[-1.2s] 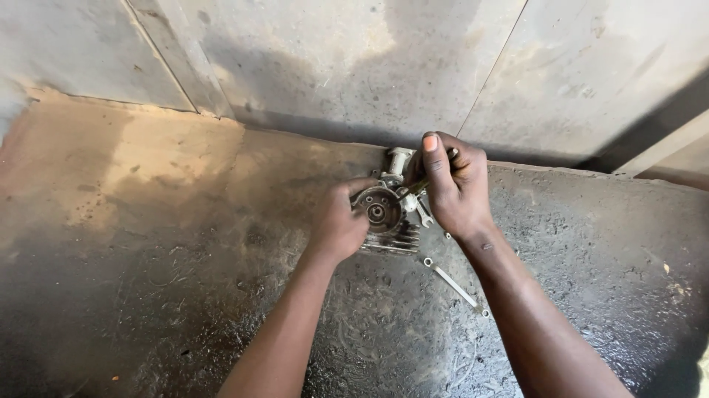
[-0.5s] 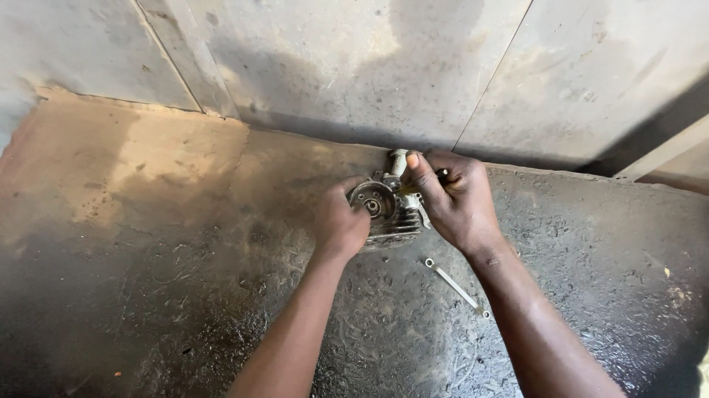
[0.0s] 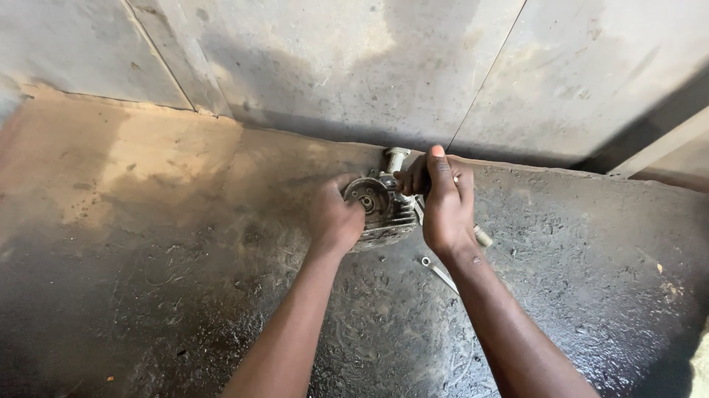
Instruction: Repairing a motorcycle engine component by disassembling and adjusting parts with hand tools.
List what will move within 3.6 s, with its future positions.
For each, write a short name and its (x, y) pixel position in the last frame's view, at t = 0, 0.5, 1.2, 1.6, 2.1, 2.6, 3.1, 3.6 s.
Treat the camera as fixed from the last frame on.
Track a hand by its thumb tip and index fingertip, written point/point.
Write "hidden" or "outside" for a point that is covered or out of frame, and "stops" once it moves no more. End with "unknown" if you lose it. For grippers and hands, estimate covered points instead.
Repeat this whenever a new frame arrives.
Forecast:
right hand: (436, 148)/(413, 191) (468, 143)/(440, 189) (452, 153)/(432, 200) (462, 141)/(444, 189) (437, 153)/(424, 204) (454, 144)/(435, 193) (427, 134)/(416, 185) (424, 128)/(419, 179)

